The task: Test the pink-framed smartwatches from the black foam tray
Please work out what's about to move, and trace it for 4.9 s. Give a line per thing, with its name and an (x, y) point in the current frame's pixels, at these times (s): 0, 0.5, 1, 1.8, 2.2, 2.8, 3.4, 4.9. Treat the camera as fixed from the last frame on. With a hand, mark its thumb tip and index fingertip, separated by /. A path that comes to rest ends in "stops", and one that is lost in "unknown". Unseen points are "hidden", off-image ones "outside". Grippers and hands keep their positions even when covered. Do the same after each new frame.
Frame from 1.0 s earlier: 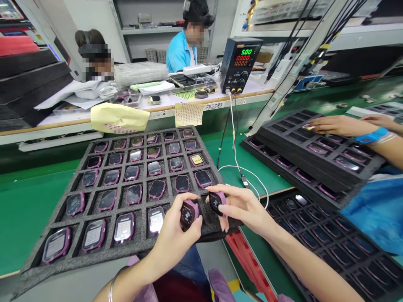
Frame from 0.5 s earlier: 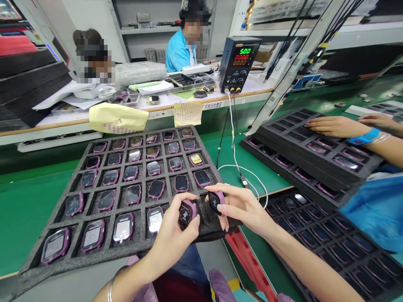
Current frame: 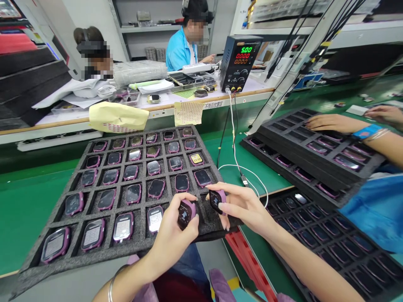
pink-framed smartwatch: (186, 213) (188, 206) (191, 207) (188, 215) (188, 215) (187, 215) (187, 216) (193, 207)
left hand: (195, 215)/(195, 199) (199, 214)/(193, 188) (192, 209)/(193, 187) (198, 215)/(197, 204) (196, 217)/(197, 201) (195, 218)/(197, 200) (195, 218)/(196, 203) (193, 209)/(196, 188)
right hand: (218, 205)/(207, 187) (219, 204)/(205, 181) (218, 204)/(207, 180) (216, 208)/(203, 189) (216, 208)/(203, 189) (217, 207)/(205, 189) (217, 208)/(207, 191) (219, 201)/(208, 178)

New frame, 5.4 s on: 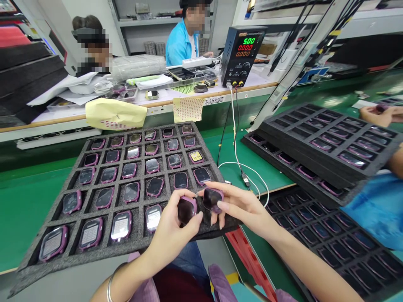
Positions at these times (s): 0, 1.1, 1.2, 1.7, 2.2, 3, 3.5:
left hand: (200, 213)/(195, 198) (196, 214)/(196, 200) (196, 215)/(196, 201) (197, 216)/(196, 203) (198, 215)/(196, 203) (197, 213)/(192, 185) (195, 209)/(196, 187)

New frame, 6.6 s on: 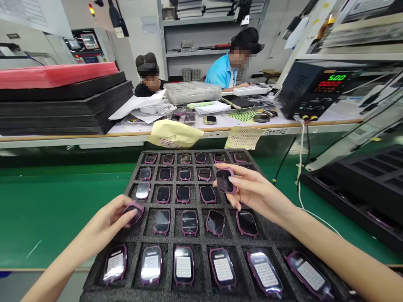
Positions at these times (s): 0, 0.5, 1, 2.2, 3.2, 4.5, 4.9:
pink-framed smartwatch: (133, 213) (163, 183) (168, 189) (163, 193) (164, 190) (174, 200) (174, 200)
pink-framed smartwatch: (225, 180) (217, 184) (214, 189) (215, 192) (212, 195) (204, 196) (205, 197)
left hand: (140, 206)/(139, 209) (173, 185)/(174, 176) (173, 193)/(174, 177) (169, 195)/(172, 182) (174, 195)/(172, 182) (185, 207)/(184, 196) (182, 207)/(185, 192)
right hand: (228, 178)/(215, 163) (224, 183)/(209, 171) (220, 188)/(207, 176) (219, 194)/(207, 184) (218, 194)/(204, 183) (207, 197)/(195, 186) (208, 202)/(195, 187)

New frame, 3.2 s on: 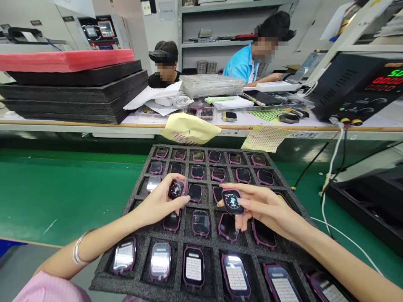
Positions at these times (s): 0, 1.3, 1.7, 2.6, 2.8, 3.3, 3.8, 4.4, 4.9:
pink-framed smartwatch: (177, 190) (188, 198) (188, 199) (183, 197) (183, 198) (181, 197) (191, 198) (197, 201) (191, 201)
pink-framed smartwatch: (233, 201) (222, 203) (224, 204) (228, 207) (228, 207) (231, 207) (226, 206) (226, 208) (222, 205)
left hand: (187, 196)/(186, 181) (198, 209)/(197, 198) (195, 209)/(199, 193) (189, 203)/(193, 192) (189, 204)/(193, 193) (189, 202)/(190, 192) (196, 209)/(198, 191) (196, 213)/(204, 195) (200, 215)/(200, 197)
right hand: (238, 201)/(222, 186) (225, 203)/(210, 188) (226, 208)/(210, 189) (229, 209)/(214, 194) (230, 208)/(214, 194) (231, 208)/(216, 192) (231, 205)/(214, 190) (226, 210)/(213, 194) (226, 209)/(211, 189)

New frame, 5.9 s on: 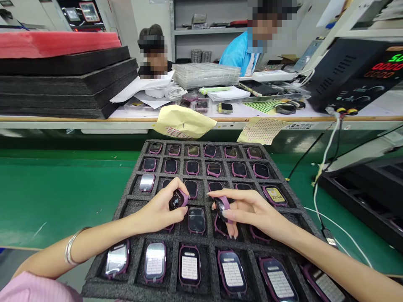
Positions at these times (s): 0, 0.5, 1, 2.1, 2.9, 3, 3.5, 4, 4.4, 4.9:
pink-framed smartwatch: (178, 200) (177, 200) (177, 198) (188, 203) (180, 204) (179, 205) (177, 201) (171, 192) (168, 195) (166, 193)
pink-framed smartwatch: (222, 207) (222, 209) (224, 207) (222, 205) (220, 207) (221, 208) (224, 209) (235, 195) (240, 204) (228, 203)
left hand: (184, 208)/(186, 198) (184, 208)/(185, 199) (185, 206)/(184, 197) (189, 209)/(198, 191) (187, 213)/(188, 201) (184, 214)/(187, 203) (183, 207)/(184, 198) (180, 201)/(178, 194) (179, 200)/(174, 193) (178, 198)/(171, 191)
right hand: (222, 212)/(205, 194) (224, 211)/(207, 194) (224, 212)/(207, 195) (223, 209)/(207, 186) (222, 212)/(207, 195) (223, 213)/(207, 195) (227, 213)/(208, 193) (237, 202)/(222, 181) (243, 210)/(224, 186) (228, 207)/(212, 188)

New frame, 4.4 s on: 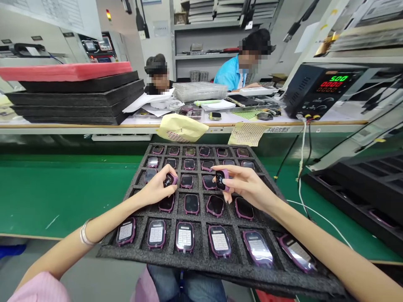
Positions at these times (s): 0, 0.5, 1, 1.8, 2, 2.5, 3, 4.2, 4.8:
pink-framed smartwatch: (169, 180) (168, 178) (170, 181) (187, 179) (188, 181) (187, 182) (185, 181) hidden hidden
pink-framed smartwatch: (222, 179) (215, 180) (216, 182) (208, 177) (208, 178) (209, 181) (251, 192) hidden hidden
pink-framed smartwatch: (166, 203) (166, 203) (166, 203) (166, 203) (166, 203) (166, 203) (166, 203) (166, 203) (167, 179)
pink-framed smartwatch: (244, 208) (244, 208) (244, 208) (244, 208) (244, 208) (244, 208) (244, 208) (244, 208) (239, 200)
left hand: (179, 183)/(174, 178) (178, 181)/(172, 177) (178, 184)/(173, 179) (188, 183)/(194, 172) (189, 185)/(195, 174) (191, 183)/(193, 176) (189, 182)/(190, 175) (155, 192)/(153, 187) (175, 175)/(174, 181)
right hand: (224, 180)/(212, 168) (214, 181)/(204, 172) (217, 183)/(204, 175) (206, 178)/(198, 167) (209, 180)/(200, 168) (208, 176)/(199, 173) (249, 201)/(239, 179) (235, 205)/(239, 197) (233, 198)/(235, 194)

